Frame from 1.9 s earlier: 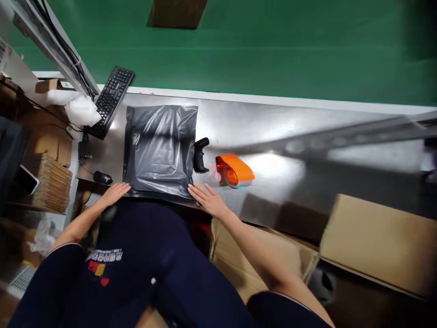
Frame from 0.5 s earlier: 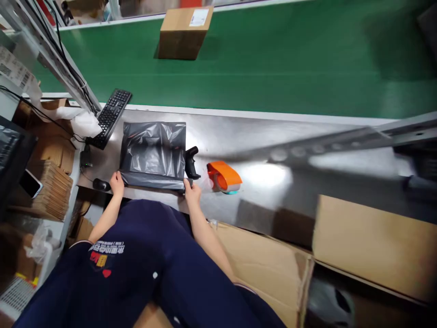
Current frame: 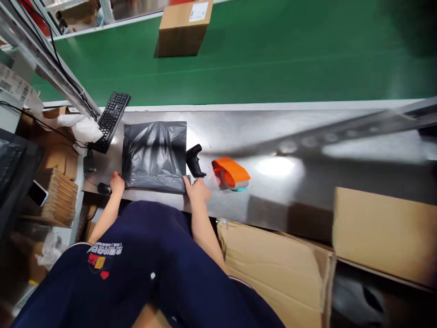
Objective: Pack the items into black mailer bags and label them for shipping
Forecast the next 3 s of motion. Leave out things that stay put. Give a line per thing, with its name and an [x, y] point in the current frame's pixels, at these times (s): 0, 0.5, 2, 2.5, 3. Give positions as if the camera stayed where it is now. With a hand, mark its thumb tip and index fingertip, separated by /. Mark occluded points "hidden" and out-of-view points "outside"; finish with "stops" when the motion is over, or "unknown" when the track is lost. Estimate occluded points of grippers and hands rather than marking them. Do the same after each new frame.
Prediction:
white shipping label: hidden hidden hidden [144, 136] [154, 154]
left hand: [120, 174]/[120, 171] [143, 179]/[137, 165] outside/[2, 80] [129, 151]/[130, 153] [129, 167]/[130, 172]
right hand: [186, 176]/[193, 179] [162, 178]/[165, 168] unknown

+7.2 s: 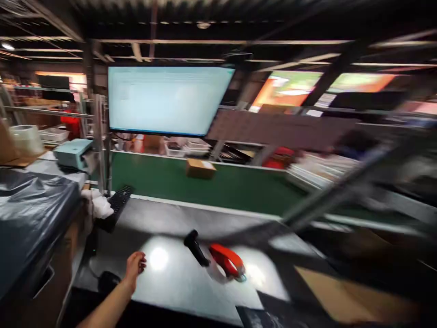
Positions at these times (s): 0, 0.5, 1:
left hand: [142, 254]/[141, 256] outside unknown

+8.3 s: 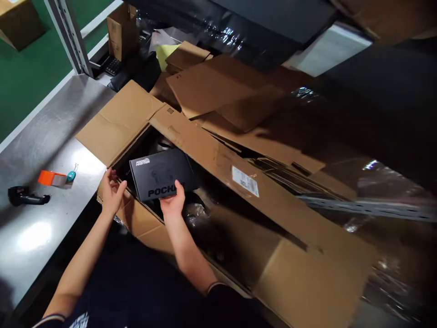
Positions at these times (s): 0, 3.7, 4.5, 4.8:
black product box: [163, 175] [92, 169] stops
right hand: [174, 181]/[168, 178] [23, 261]/[6, 266] [40, 240]/[36, 240] [36, 246]/[33, 234]

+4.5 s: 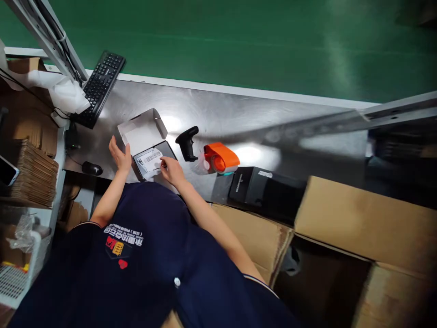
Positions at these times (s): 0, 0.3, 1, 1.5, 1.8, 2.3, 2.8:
small box with white-lined lid: [147, 148] [146, 148] [149, 148] [150, 146] [150, 145] [149, 145] [158, 122]
white barcode slip: [150, 161] [150, 162] [165, 177] [178, 191] [162, 183] [176, 188] [168, 174]
left hand: [128, 144]/[120, 139] [136, 158]/[140, 153] [139, 153]/[139, 154] [147, 162]/[147, 164] [145, 158]/[145, 162] [149, 167]/[150, 159] [146, 152]/[154, 138]

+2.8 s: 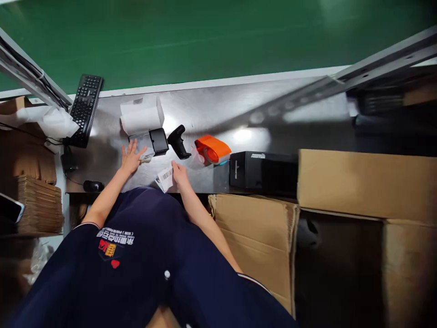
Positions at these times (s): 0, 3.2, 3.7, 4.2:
small box with white-lined lid: [145, 132] [129, 145] stops
white barcode slip: [165, 179] [86, 184] [100, 173] [90, 143]
left hand: [141, 161]/[145, 147] [79, 188]/[82, 183] [94, 177]/[96, 176] [89, 149]/[90, 150]

